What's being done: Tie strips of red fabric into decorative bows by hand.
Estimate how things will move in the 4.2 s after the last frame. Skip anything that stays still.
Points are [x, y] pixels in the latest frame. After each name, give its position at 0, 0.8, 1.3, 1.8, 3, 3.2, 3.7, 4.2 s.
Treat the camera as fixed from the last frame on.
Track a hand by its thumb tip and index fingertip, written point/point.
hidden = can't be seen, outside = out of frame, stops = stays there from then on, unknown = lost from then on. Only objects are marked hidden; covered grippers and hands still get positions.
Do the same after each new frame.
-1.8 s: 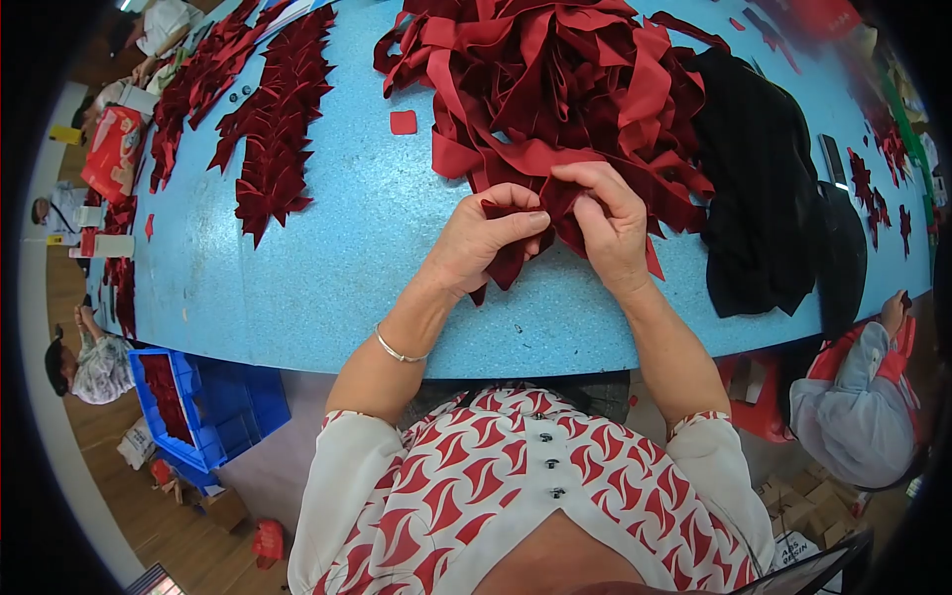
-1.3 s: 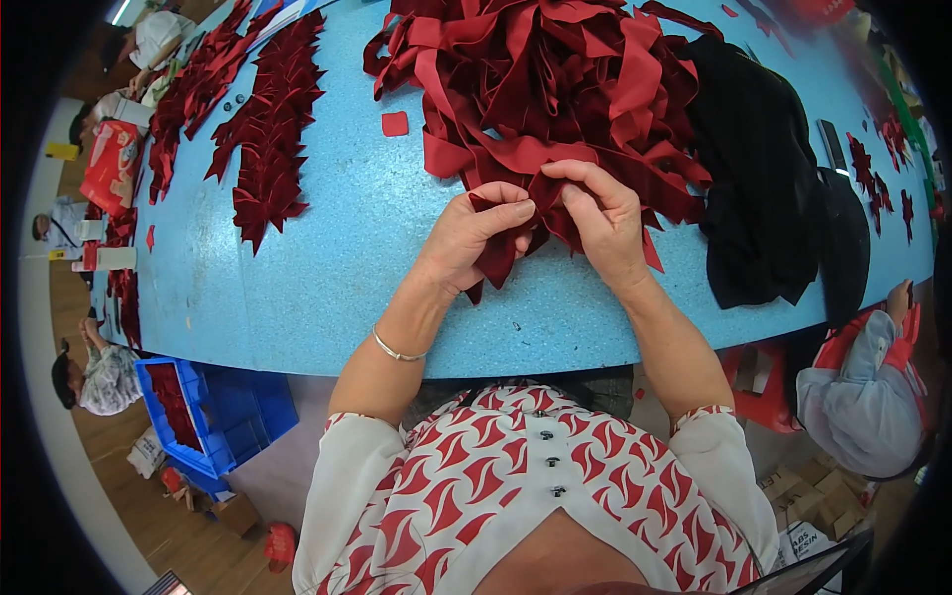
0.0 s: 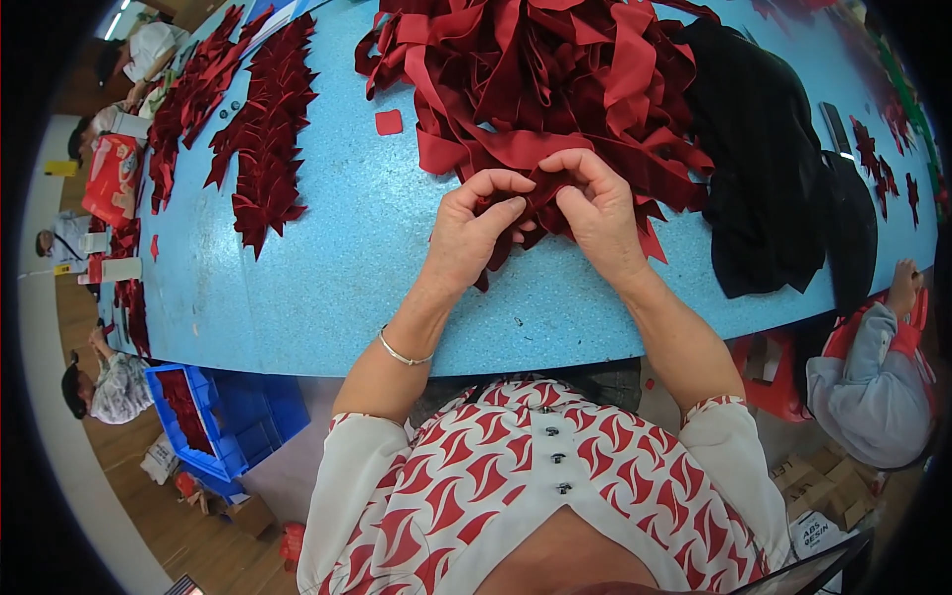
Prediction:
dark red fabric ribbon bow: [537, 204] [531, 198] [528, 185] [533, 193] [699, 168] [692, 171] [572, 184] [550, 193]
left hand: [520, 201]/[527, 187] [525, 204]/[525, 189] [528, 194]/[522, 184] [530, 210]/[520, 199] [687, 169]/[677, 159] [676, 177]/[671, 161] [562, 194]/[559, 189] [543, 205]/[539, 194]
right hand: [559, 192]/[545, 168] [538, 179]/[541, 143] [557, 166]/[541, 143] [546, 166]/[523, 154] [719, 148]/[704, 149] [706, 148]/[701, 148] [567, 165]/[575, 143] [548, 166]/[550, 153]

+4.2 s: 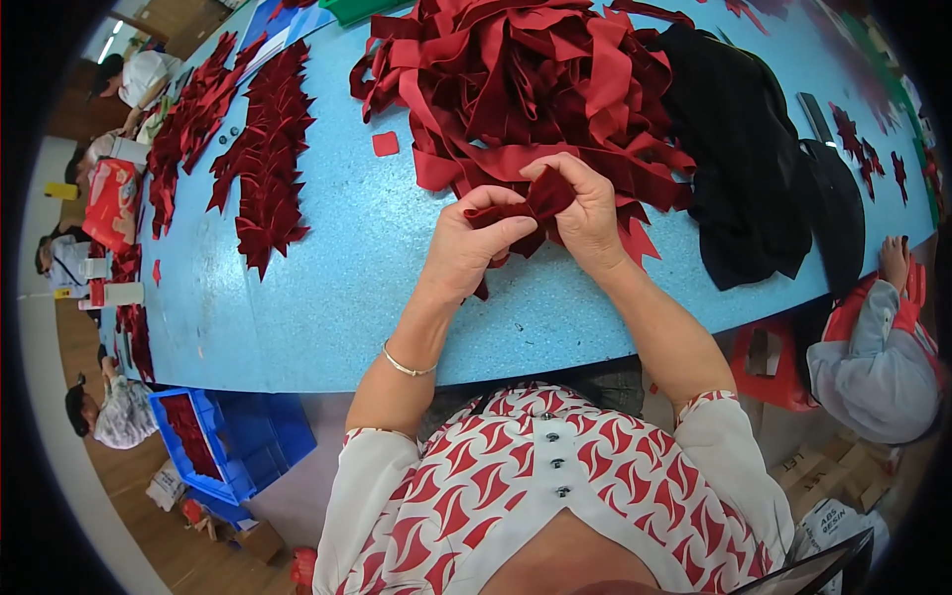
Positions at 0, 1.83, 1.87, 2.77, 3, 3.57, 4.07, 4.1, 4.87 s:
dark red fabric ribbon bow: [533, 207] [483, 249] [480, 255] [445, 451] [444, 445] [414, 465] [438, 463] [440, 461] [433, 421]
left hand: [527, 218]/[523, 208] [459, 243]/[460, 234] [449, 248]/[453, 241] [418, 481]/[410, 459] [425, 474]/[421, 458] [398, 485]/[405, 482] [417, 489]/[419, 481] [417, 486]/[419, 478] [402, 445]/[410, 442]
right hand: [530, 181]/[532, 169] [513, 220]/[508, 212] [506, 227]/[500, 217] [472, 429]/[460, 414] [471, 428]/[462, 413] [444, 454]/[429, 443] [476, 447]/[464, 436] [475, 445]/[464, 434] [469, 401]/[458, 388]

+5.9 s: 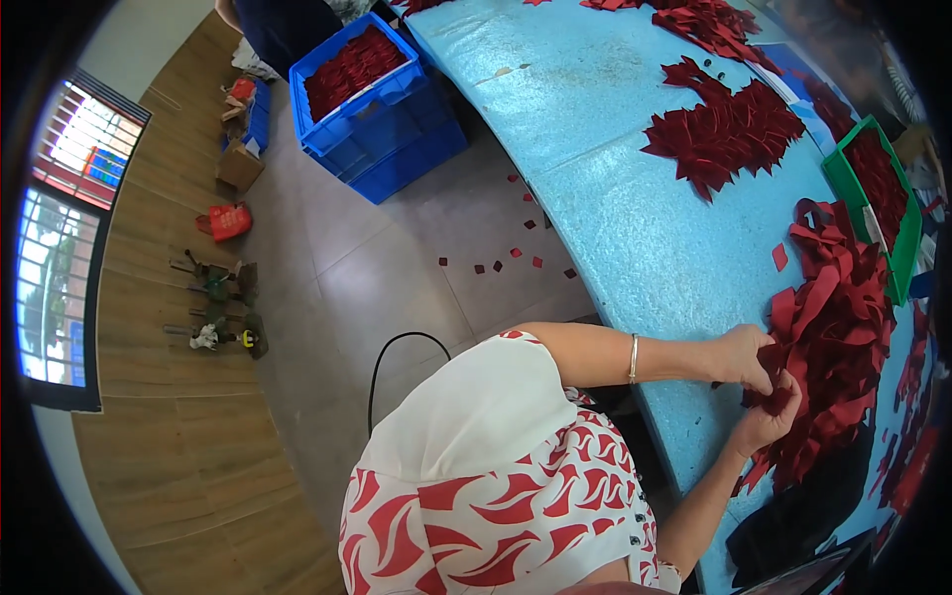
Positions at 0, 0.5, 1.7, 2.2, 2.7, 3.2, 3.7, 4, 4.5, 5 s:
dark red fabric ribbon bow: [771, 381] [779, 391] [739, 441] [753, 336] [813, 376] [791, 370] [798, 375] [801, 378] [795, 367] [768, 393]
left hand: [766, 389]/[768, 380] [770, 398]/[774, 390] [720, 452]/[730, 441] [734, 345]/[740, 339] [810, 380]/[812, 373] [794, 356]/[795, 355] [802, 334]/[803, 336] [799, 347]/[810, 342] [790, 340]/[803, 334] [758, 368]/[777, 357]
right hand: [778, 388]/[786, 374] [789, 392]/[792, 380] [743, 389]/[754, 373] [769, 343]/[774, 324] [821, 381]/[812, 380] [807, 377]/[799, 372] [813, 383]/[804, 378] [817, 387]/[806, 380] [808, 377]/[801, 374] [785, 410]/[779, 399]

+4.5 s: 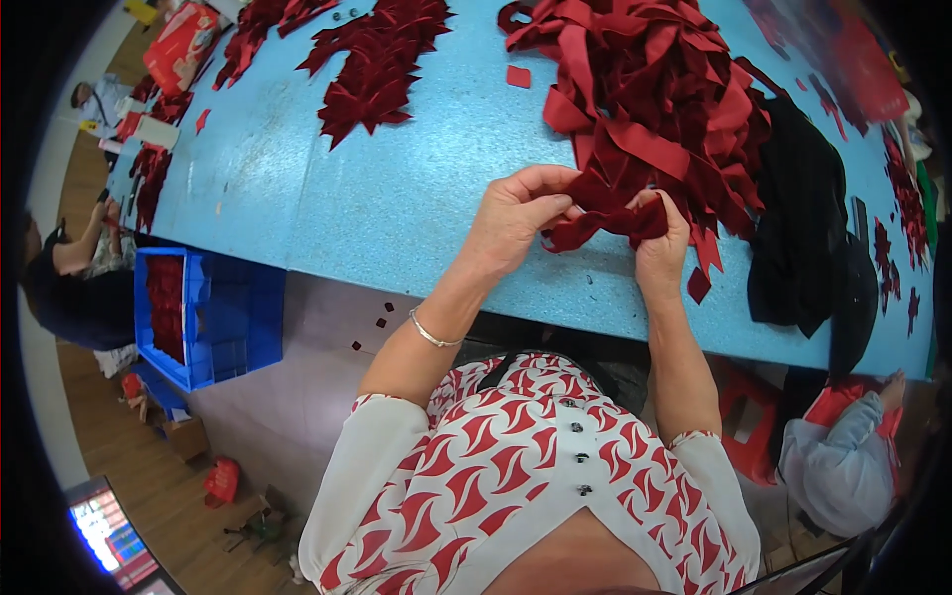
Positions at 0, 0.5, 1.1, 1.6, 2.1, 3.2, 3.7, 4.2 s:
dark red fabric ribbon bow: [608, 213] [574, 297] [607, 217] [619, 218] [617, 218] [733, 210] [673, 200] [656, 204]
left hand: [564, 202]/[577, 176] [515, 305]/[528, 269] [563, 223]/[578, 188] [577, 220]/[590, 185] [575, 216]/[588, 187] [722, 197]/[724, 171] [649, 185]/[650, 171] [629, 188]/[630, 164]
right hand: [642, 200]/[633, 202] [626, 283]/[613, 273] [635, 205]/[630, 200] [646, 203]/[635, 211] [647, 200]/[633, 207] [745, 198]/[741, 195] [691, 195]/[682, 191] [675, 195]/[665, 192]

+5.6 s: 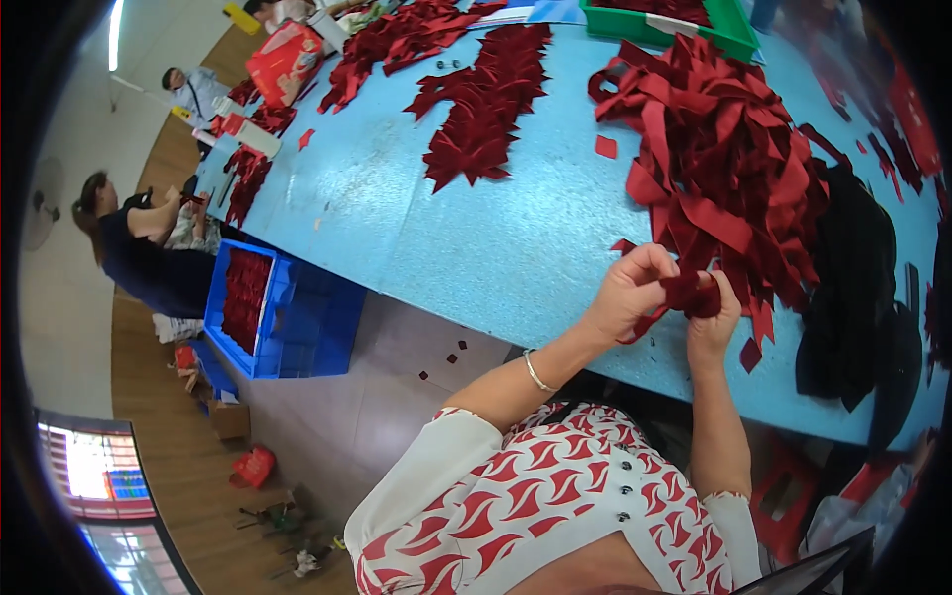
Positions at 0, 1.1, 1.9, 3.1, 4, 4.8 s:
dark red fabric ribbon bow: [686, 295] [698, 264] [669, 284] [658, 305] [663, 277] [688, 274]
left hand: [665, 286]/[675, 269] [664, 251]/[680, 238] [658, 276]/[666, 264] [647, 304]/[656, 291] [647, 252]/[657, 246] [674, 250]/[682, 248]
right hand: [697, 279]/[693, 288] [719, 253]/[707, 259] [686, 277]/[678, 274] [680, 287]/[676, 281] [681, 273]/[677, 270] [705, 268]/[696, 273]

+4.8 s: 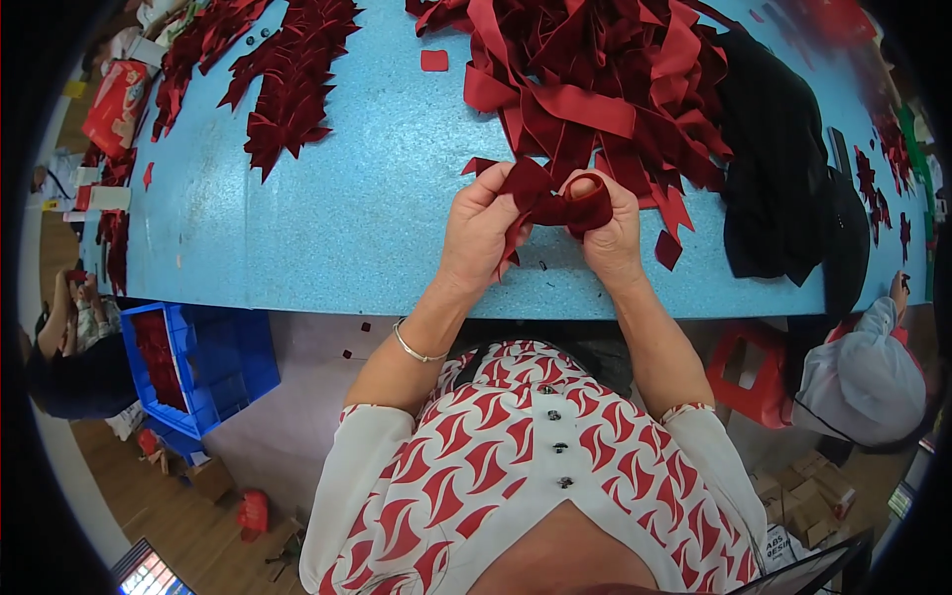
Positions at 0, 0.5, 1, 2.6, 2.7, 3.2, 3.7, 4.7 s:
dark red fabric ribbon bow: [552, 205] [551, 200] [541, 203] [557, 181] [552, 189] [542, 193] [548, 200] [550, 198]
left hand: [521, 177]/[533, 170] [511, 188]/[523, 170] [498, 186]/[502, 151] [527, 168]/[542, 161] [527, 180]/[538, 178] [518, 183]/[536, 179] [505, 186]/[527, 162] [519, 179]/[534, 172]
right hand: [576, 191]/[566, 200] [579, 189]/[564, 193] [581, 186]/[562, 198] [575, 172]/[559, 164] [574, 173]/[560, 169] [564, 186]/[563, 178] [564, 185]/[556, 180] [567, 184]/[556, 186]

